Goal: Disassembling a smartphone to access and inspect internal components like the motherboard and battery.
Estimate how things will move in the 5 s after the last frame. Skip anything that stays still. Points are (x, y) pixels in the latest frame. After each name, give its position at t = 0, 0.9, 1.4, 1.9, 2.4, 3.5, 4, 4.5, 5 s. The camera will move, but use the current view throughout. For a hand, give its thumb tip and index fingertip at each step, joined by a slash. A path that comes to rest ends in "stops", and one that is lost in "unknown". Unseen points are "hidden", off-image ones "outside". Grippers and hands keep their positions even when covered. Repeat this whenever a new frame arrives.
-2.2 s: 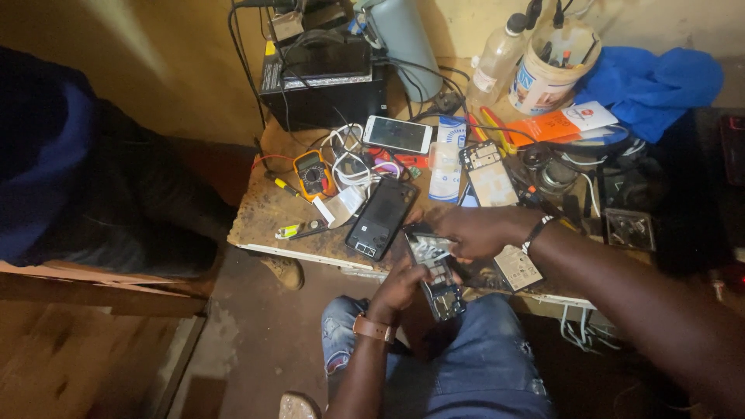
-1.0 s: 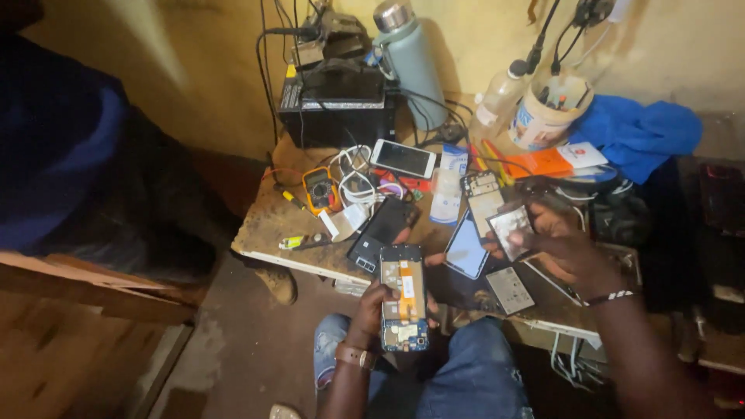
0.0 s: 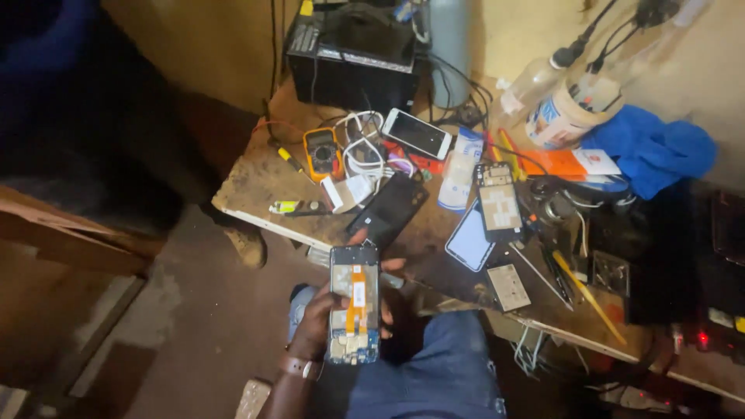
opened smartphone with blue motherboard and orange flex cable: (354, 305) (349, 298) (348, 296) (365, 300) (381, 303) (479, 310) (475, 347) (466, 348) (459, 346)
silver foil-backed phone battery: (470, 260) (444, 261) (441, 261) (304, 192) (281, 190) (293, 191) stops
grey labelled Samsung phone battery: (509, 287) (509, 287) (509, 287) (509, 287) (509, 287) (509, 287) (507, 296) (554, 373) (500, 371)
left hand: (349, 302)/(362, 230) (344, 299)/(362, 231) (346, 292)/(359, 229) (358, 284)/(383, 247) (368, 287)/(382, 277) (452, 284)/(489, 268) (462, 306)/(499, 311) (467, 352)/(484, 322) (454, 350)/(454, 351)

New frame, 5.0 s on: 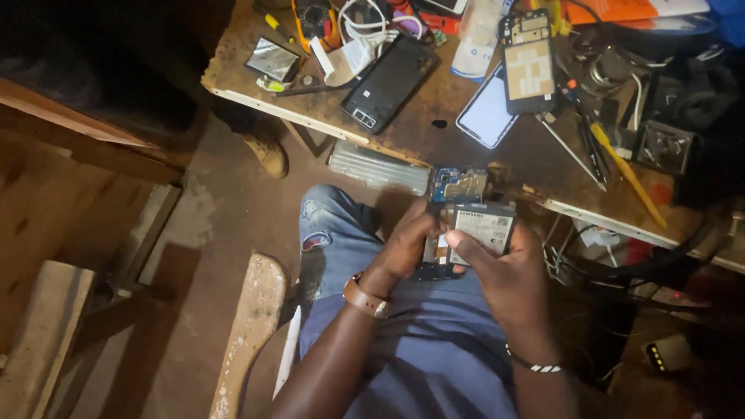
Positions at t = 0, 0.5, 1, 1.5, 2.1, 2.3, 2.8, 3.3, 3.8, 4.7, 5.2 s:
opened smartphone with blue motherboard and orange flex cable: (452, 223) (447, 226) (433, 219) (438, 232) (433, 235) (439, 243) (441, 238) (439, 243) (443, 245) (451, 252) (452, 254)
grey labelled Samsung phone battery: (481, 233) (479, 245) (482, 323) (511, 249) (524, 237) (569, 294) (529, 245) (450, 269) (440, 265) (447, 271) (449, 271)
left hand: (445, 227)/(446, 229) (432, 215)/(436, 209) (447, 236)/(464, 206) (451, 256)/(465, 206) (445, 239)/(433, 149) (451, 253)/(441, 159) (458, 288)/(443, 164) (411, 265)/(453, 177) (406, 221)/(452, 214) (456, 241)/(472, 213) (465, 244)/(483, 216)
right hand: (449, 236)/(462, 224) (447, 247)/(460, 235) (453, 333)/(453, 319) (514, 259)/(533, 237) (531, 246)/(554, 251) (597, 256)/(587, 262) (551, 249)/(557, 241) (452, 270)/(459, 260) (443, 269)/(458, 238) (484, 245)/(486, 235) (484, 245)/(502, 228)

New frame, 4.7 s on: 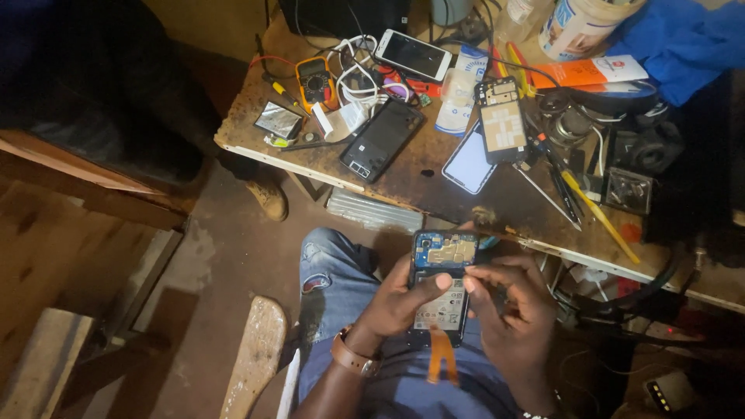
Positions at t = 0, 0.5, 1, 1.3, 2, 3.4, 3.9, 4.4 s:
opened smartphone with blue motherboard and orange flex cable: (441, 287) (443, 289) (442, 289) (444, 288) (440, 282) (449, 300) (456, 319) (461, 322)
grey labelled Samsung phone battery: (439, 305) (440, 306) (441, 305) (442, 304) (440, 297) (450, 316) (455, 338) (459, 338)
left hand: (445, 277)/(459, 252) (452, 279)/(468, 253) (456, 280)/(472, 248) (458, 280)/(475, 244) (451, 269)/(458, 256) (432, 287)/(444, 273) (459, 304)/(474, 276) (457, 311)/(483, 262)
right hand: (470, 280)/(472, 271) (471, 280)/(487, 264) (471, 279)/(476, 270) (472, 279)/(476, 275) (462, 263)/(467, 262) (450, 319)/(505, 243) (471, 317)/(472, 263) (474, 314)/(460, 290)

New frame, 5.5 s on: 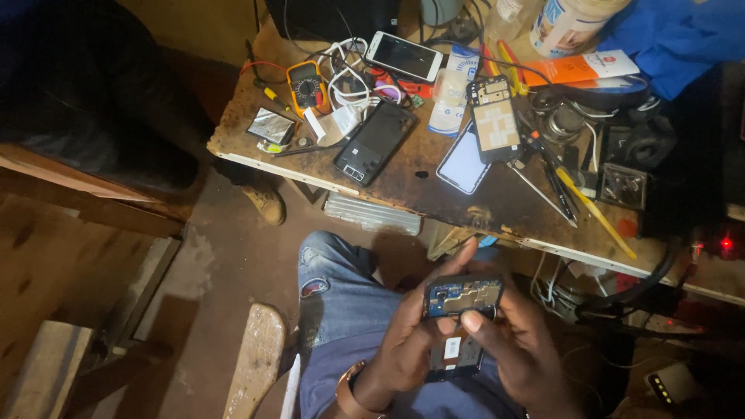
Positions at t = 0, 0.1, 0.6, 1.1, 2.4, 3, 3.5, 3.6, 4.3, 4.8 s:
opened smartphone with blue motherboard and orange flex cable: (459, 327) (459, 329) (459, 328) (463, 325) (460, 329) (461, 325) (459, 321) (459, 321) (449, 311) (464, 289)
grey labelled Samsung phone battery: (458, 347) (458, 348) (457, 350) (459, 347) (463, 349) (463, 344) (461, 342) (461, 342) (452, 333) (475, 300)
left hand: (451, 317)/(470, 242) (450, 315)/(469, 242) (446, 326)/(478, 252) (451, 331)/(488, 257) (452, 310)/(435, 236) (452, 302)/(444, 230) (452, 300)/(453, 244) (450, 301)/(453, 249) (439, 285)/(432, 229) (396, 290)/(406, 225)
right hand: (471, 314)/(453, 285) (471, 313)/(454, 274) (465, 327)/(449, 269) (464, 320)/(452, 276) (474, 314)/(450, 277) (469, 305)/(452, 281) (463, 303)/(453, 283) (463, 302)/(453, 293) (463, 295)/(457, 259) (496, 310)/(472, 291)

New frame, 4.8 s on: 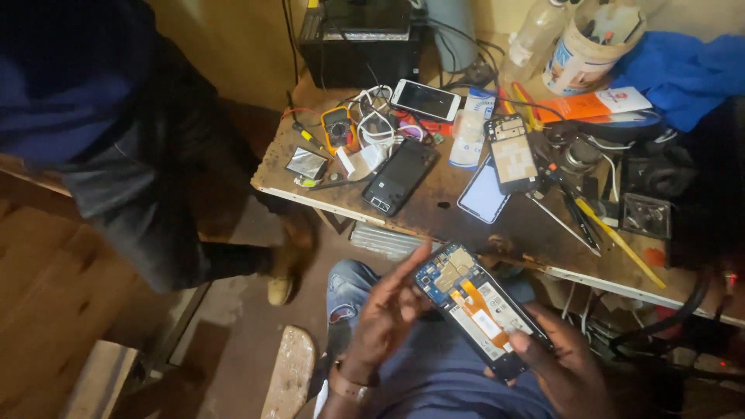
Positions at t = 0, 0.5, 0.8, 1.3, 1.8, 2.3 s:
opened smartphone with blue motherboard and orange flex cable: (481, 312) (500, 323) (512, 282) (532, 223) (515, 228) (512, 225)
left hand: (415, 310)/(424, 251) (456, 306)/(463, 299) (484, 247)/(483, 247) (511, 205)/(505, 205) stops
right hand: (513, 333)/(491, 316) (524, 322)/(489, 314) (534, 280)/(515, 274) (567, 217)/(562, 208) (528, 210)/(519, 213) (525, 208)/(522, 215)

